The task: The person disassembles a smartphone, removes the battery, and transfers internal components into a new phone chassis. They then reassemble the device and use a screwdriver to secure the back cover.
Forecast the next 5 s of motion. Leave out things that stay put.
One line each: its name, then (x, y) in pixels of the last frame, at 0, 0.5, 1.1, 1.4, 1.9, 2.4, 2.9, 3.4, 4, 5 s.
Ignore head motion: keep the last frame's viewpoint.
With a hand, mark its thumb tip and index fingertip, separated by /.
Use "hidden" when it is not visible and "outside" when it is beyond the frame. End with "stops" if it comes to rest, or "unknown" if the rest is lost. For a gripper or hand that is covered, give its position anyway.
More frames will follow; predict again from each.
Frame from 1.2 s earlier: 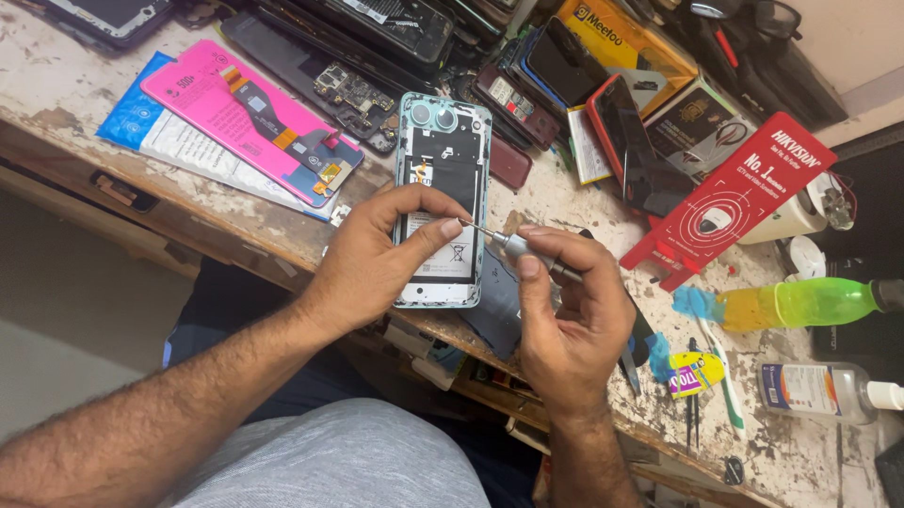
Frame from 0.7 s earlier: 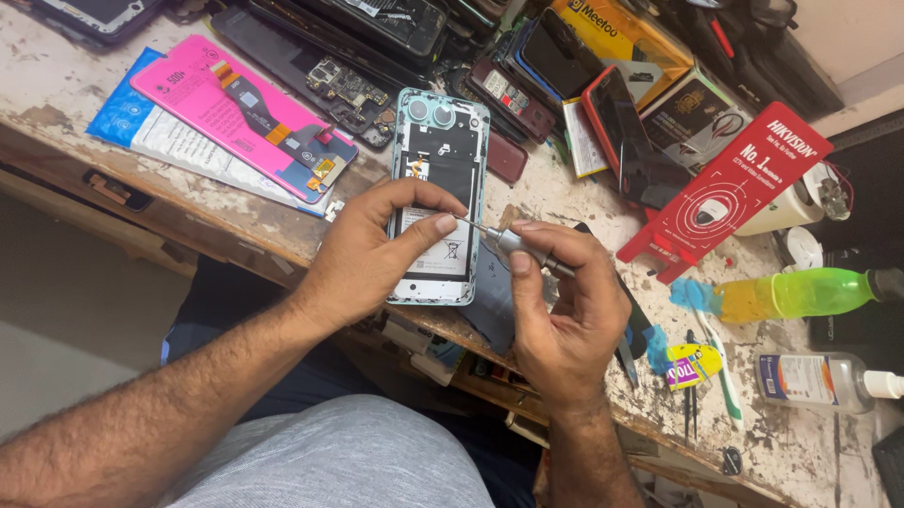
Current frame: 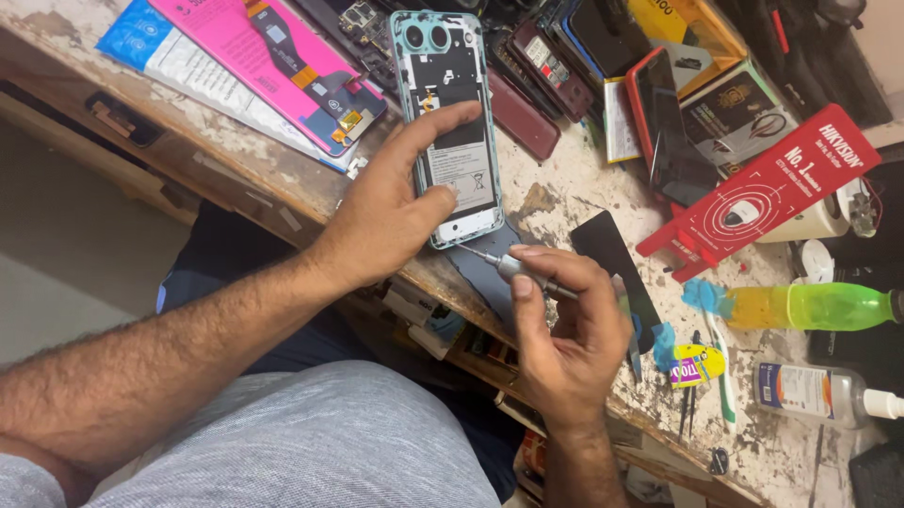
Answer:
small silver screwdriver: (516, 270) (507, 267) (489, 277) (494, 274) (492, 277) (502, 276) (497, 276) (497, 273) (510, 269) (513, 265)
left hand: (445, 192)/(471, 109) (446, 193)/(472, 110) (446, 196)/(473, 107) (448, 195)/(475, 104) (449, 194)/(474, 101) (448, 192)/(470, 103) (447, 192)/(469, 104) (447, 192)/(470, 103) (462, 227)/(469, 86) (450, 219)/(459, 80)
right hand: (522, 277)/(531, 260) (511, 275)/(516, 257) (476, 282)/(490, 260) (477, 286)/(490, 247) (486, 296)/(501, 258) (507, 295)/(516, 265) (502, 291)/(510, 263) (501, 289)/(510, 262) (513, 281)/(521, 254) (519, 280)/(525, 253)

